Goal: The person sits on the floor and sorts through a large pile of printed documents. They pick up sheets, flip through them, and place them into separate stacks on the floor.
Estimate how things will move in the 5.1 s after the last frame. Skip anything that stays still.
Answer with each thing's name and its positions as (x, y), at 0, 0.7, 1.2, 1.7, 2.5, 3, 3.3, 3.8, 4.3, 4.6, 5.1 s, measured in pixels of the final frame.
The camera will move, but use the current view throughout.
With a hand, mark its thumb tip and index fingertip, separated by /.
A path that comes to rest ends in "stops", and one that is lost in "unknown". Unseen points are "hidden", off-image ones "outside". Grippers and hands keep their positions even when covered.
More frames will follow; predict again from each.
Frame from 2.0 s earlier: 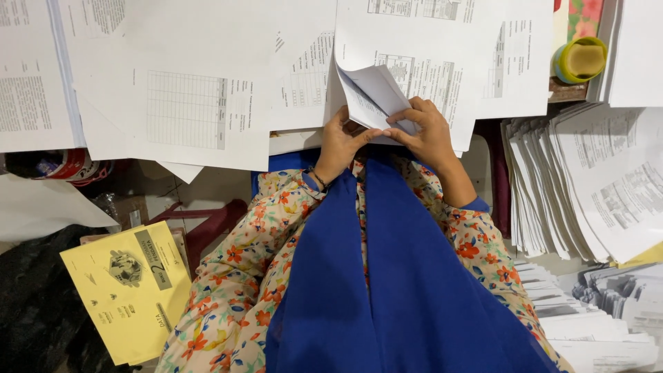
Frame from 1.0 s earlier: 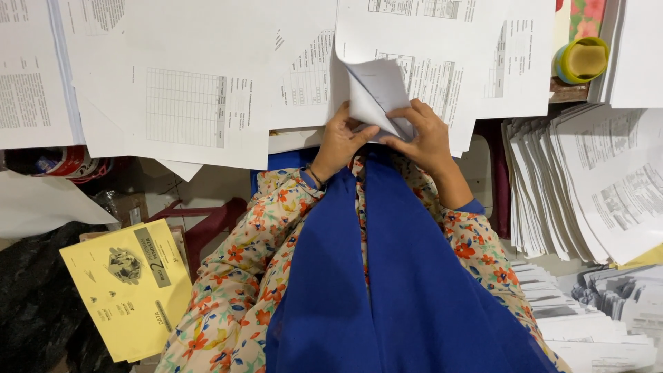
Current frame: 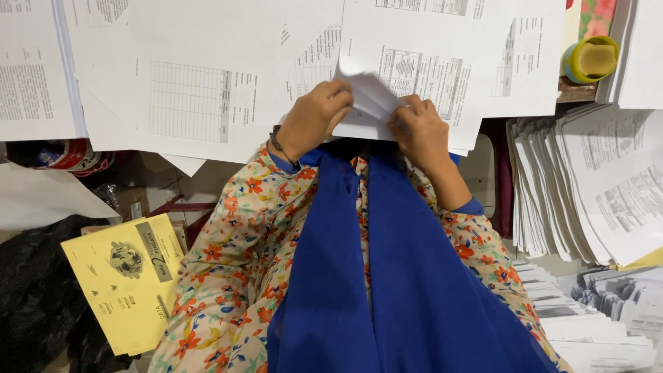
left hand: (348, 108)/(351, 100) (336, 139)/(337, 122) (334, 135)/(336, 121) (352, 106)/(347, 96) (382, 133)/(366, 102) (383, 135)/(366, 104) (380, 135)/(366, 105) (378, 130)/(370, 104) (368, 124)/(365, 108) (358, 114)/(347, 89) (374, 123)/(346, 77)
right hand: (387, 128)/(396, 120) (412, 114)/(396, 117) (409, 117)/(396, 120) (383, 130)/(395, 122) (388, 133)/(396, 122) (392, 127)/(399, 123) (411, 109)/(417, 112) (393, 125)/(395, 115) (421, 101)/(421, 118) (396, 120)/(401, 119) (389, 132)/(399, 121)

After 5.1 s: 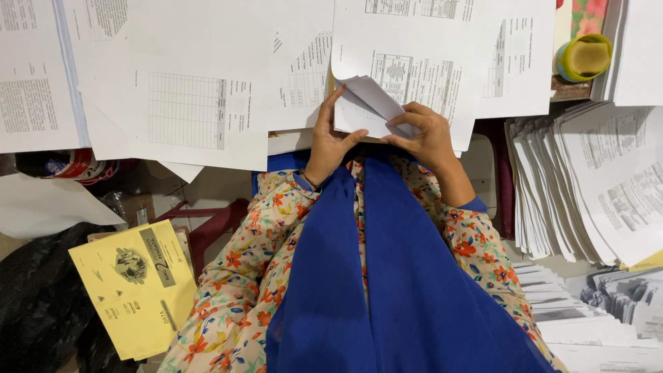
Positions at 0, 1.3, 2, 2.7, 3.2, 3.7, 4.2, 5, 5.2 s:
left hand: (364, 129)/(336, 84) (378, 122)/(364, 116) (379, 125)/(364, 120) (377, 131)/(367, 117) (376, 133)/(365, 118) (371, 132)/(367, 116) (373, 132)/(369, 122) stops

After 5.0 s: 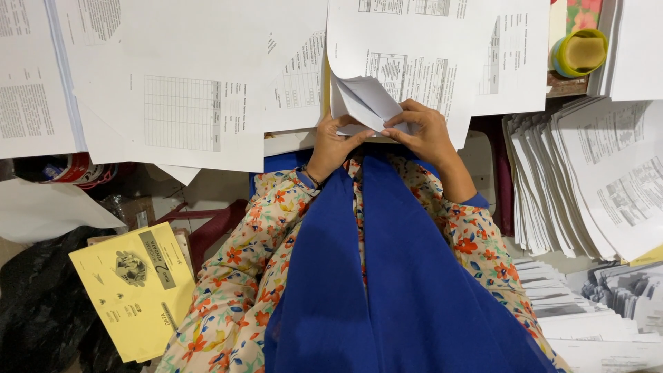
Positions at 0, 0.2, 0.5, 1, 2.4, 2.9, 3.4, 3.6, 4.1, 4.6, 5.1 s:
left hand: (370, 129)/(367, 121) (370, 129)/(367, 119) (365, 126)/(367, 122) (367, 113)/(367, 115) (354, 97)/(353, 107) (345, 107)/(346, 103) (340, 111)/(340, 108) (334, 118)/(336, 114) (332, 120)/(335, 115) (334, 120)/(336, 116) (387, 116)/(397, 88)
right hand: (383, 131)/(387, 126) (382, 131)/(386, 126) (384, 129)/(388, 126) (387, 125)/(390, 124) (371, 129)/(386, 120) (390, 115)/(391, 111) (381, 126)/(383, 124) (381, 125)/(381, 124) (382, 125)/(382, 125) (382, 125)/(384, 124) (384, 121)/(389, 124)

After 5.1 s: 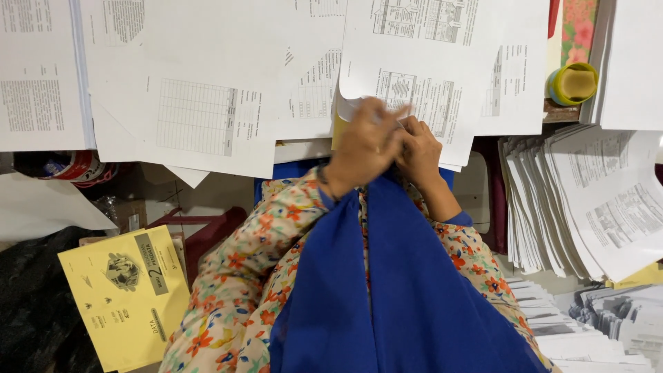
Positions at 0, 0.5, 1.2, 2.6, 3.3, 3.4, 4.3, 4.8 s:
left hand: (399, 132)/(411, 106) (421, 143)/(419, 133) (303, 131)/(305, 129) (336, 123)/(346, 129) (351, 147)/(343, 130) (350, 145)/(342, 129) (347, 128)/(340, 117) (370, 124)/(358, 121)
right hand: (393, 137)/(397, 140) (397, 138)/(404, 138) (392, 140)/(396, 140) (386, 153)/(398, 135) (364, 150)/(375, 133) (365, 145)/(374, 135) (382, 131)/(383, 132) (383, 135)/(386, 134)

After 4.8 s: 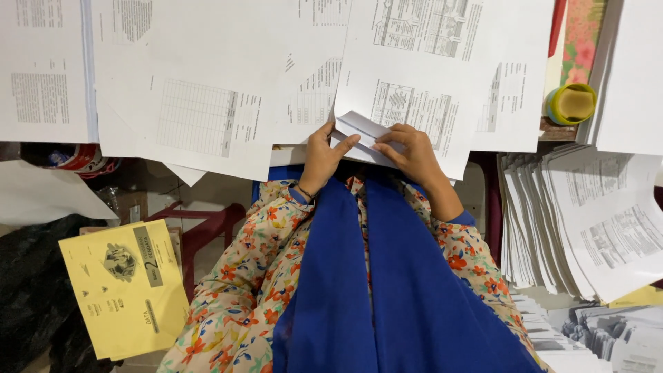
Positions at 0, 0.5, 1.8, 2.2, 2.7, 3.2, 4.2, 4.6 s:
left hand: (361, 134)/(351, 130) (366, 139)/(353, 134) (349, 132)/(354, 131) (354, 136)/(359, 126) (363, 159)/(339, 108) (364, 155)/(339, 109) (363, 160)/(340, 117) (366, 155)/(343, 117)
right hand: (374, 146)/(377, 144) (372, 147)/(377, 144) (414, 128)/(430, 108) (394, 140)/(393, 139) (381, 150)/(385, 141) (377, 150)/(386, 146) (411, 132)/(422, 109) (370, 159)/(381, 149)

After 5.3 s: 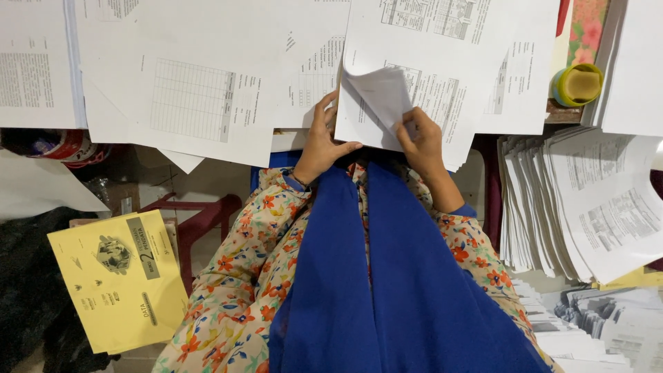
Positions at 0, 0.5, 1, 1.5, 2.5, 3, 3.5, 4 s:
left hand: (364, 144)/(337, 92) (364, 142)/(340, 92) (367, 144)/(341, 92) (361, 139)/(341, 88) (362, 139)/(339, 87) (361, 138)/(340, 86) (363, 129)/(342, 92) (366, 125)/(343, 93)
right hand: (396, 124)/(401, 123) (380, 133)/(383, 125) (368, 146)/(382, 133) (372, 145)/(384, 130) (379, 134)/(382, 123) (387, 126)/(393, 126) (388, 127)/(384, 122) (381, 132)/(386, 124)

